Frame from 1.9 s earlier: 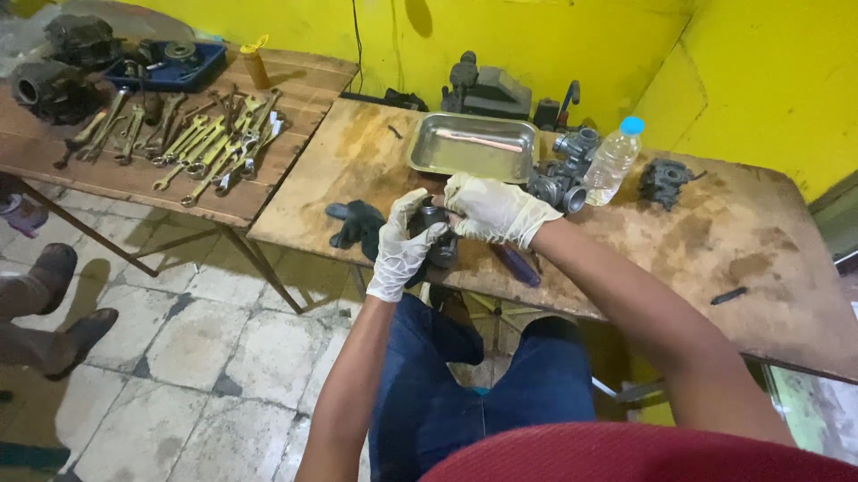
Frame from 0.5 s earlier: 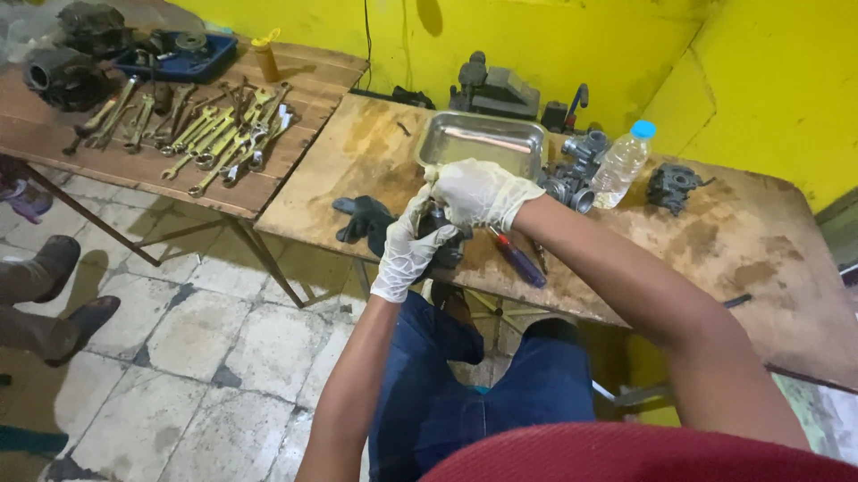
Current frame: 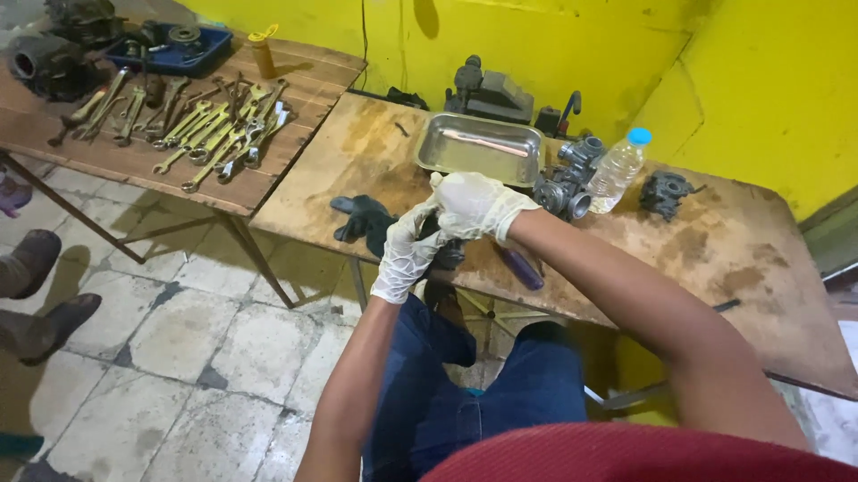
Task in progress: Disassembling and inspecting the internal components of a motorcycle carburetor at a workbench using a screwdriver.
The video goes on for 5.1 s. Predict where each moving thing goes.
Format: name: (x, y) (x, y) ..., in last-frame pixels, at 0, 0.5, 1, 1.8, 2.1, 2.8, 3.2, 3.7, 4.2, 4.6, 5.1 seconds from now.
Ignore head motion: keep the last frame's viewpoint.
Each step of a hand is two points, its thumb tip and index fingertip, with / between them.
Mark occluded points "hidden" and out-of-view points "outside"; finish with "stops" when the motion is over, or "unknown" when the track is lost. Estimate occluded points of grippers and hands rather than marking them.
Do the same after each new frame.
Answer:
grey metal carburetor body: (442, 241) (442, 239) (472, 229) (479, 244) (489, 251) (485, 251) (484, 251) (481, 249) (481, 250) (480, 251) (452, 227)
left hand: (456, 230)/(442, 203) (455, 229)/(425, 179) (483, 238)/(457, 186) (488, 288)/(483, 188) (505, 273)/(494, 226) (499, 262)/(497, 209) (492, 265)/(488, 210) (489, 264)/(490, 207) (488, 263)/(490, 209) (489, 264)/(490, 210) (475, 242)/(454, 195)
right hand: (438, 216)/(446, 203) (459, 226)/(464, 222) (486, 226)/(501, 226) (487, 256)/(500, 257) (496, 263)/(512, 248) (497, 272)/(505, 282) (494, 267)/(508, 275) (493, 265)/(502, 267) (490, 269)/(497, 272) (491, 281)/(496, 278) (476, 243)/(472, 241)

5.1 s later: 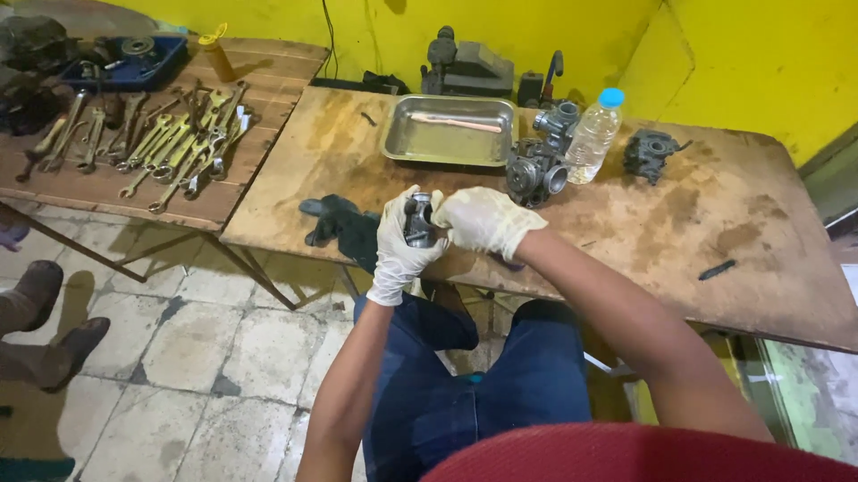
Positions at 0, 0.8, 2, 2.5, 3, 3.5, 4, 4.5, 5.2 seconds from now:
grey metal carburetor body: (420, 221) (407, 228) (400, 227) (398, 227) (400, 223) (398, 227) (395, 219) stops
small round grey carburetor cap: (479, 209) (479, 209) (479, 209) (479, 209) (461, 194) (399, 197) (403, 181) (411, 185) hidden
left hand: (446, 234)/(416, 189) (403, 200)/(406, 186) (397, 204)/(408, 192) (400, 202)/(418, 183) (398, 198)/(418, 172) (396, 197)/(415, 170) (396, 186)/(413, 161) (391, 187)/(407, 162) (388, 184)/(409, 156)
right hand: (447, 235)/(445, 232) (415, 217)/(415, 210) (417, 211)/(411, 210) (414, 176)/(412, 175) (463, 207)/(462, 192) (389, 210)/(416, 205) (398, 182)/(386, 168) (405, 188)/(394, 174) (464, 209)/(469, 203)

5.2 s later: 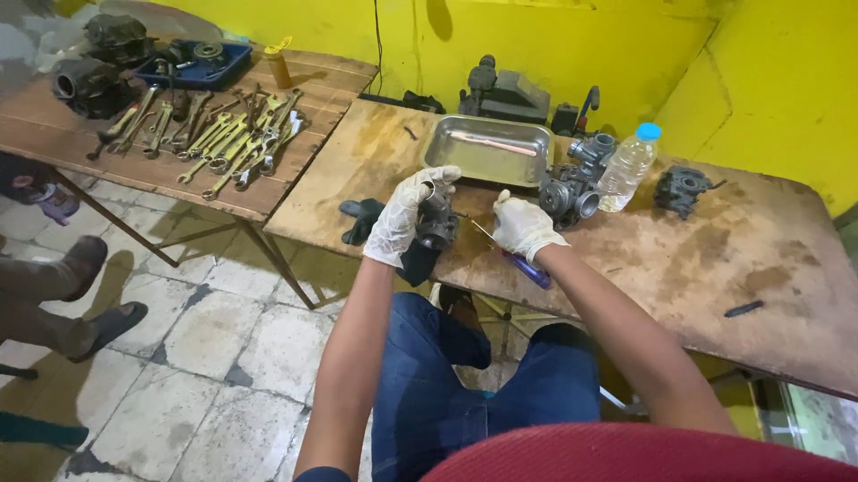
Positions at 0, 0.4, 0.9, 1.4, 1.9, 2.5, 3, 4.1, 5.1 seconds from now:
left hand: (433, 191)/(455, 167) (438, 193)/(458, 170) (436, 177)/(452, 169) (405, 167)/(447, 166) (406, 170)/(442, 166) (400, 167)/(443, 164) (406, 182)/(422, 172) (468, 236)/(443, 182) (433, 204)/(443, 188)
right hand: (497, 225)/(502, 220) (440, 205)/(461, 203) (424, 206)/(432, 181) (419, 207)/(428, 204) (429, 226)/(445, 216) (434, 217)/(453, 214) (438, 214)/(428, 197) (429, 215)/(431, 201) (441, 215)/(439, 203)

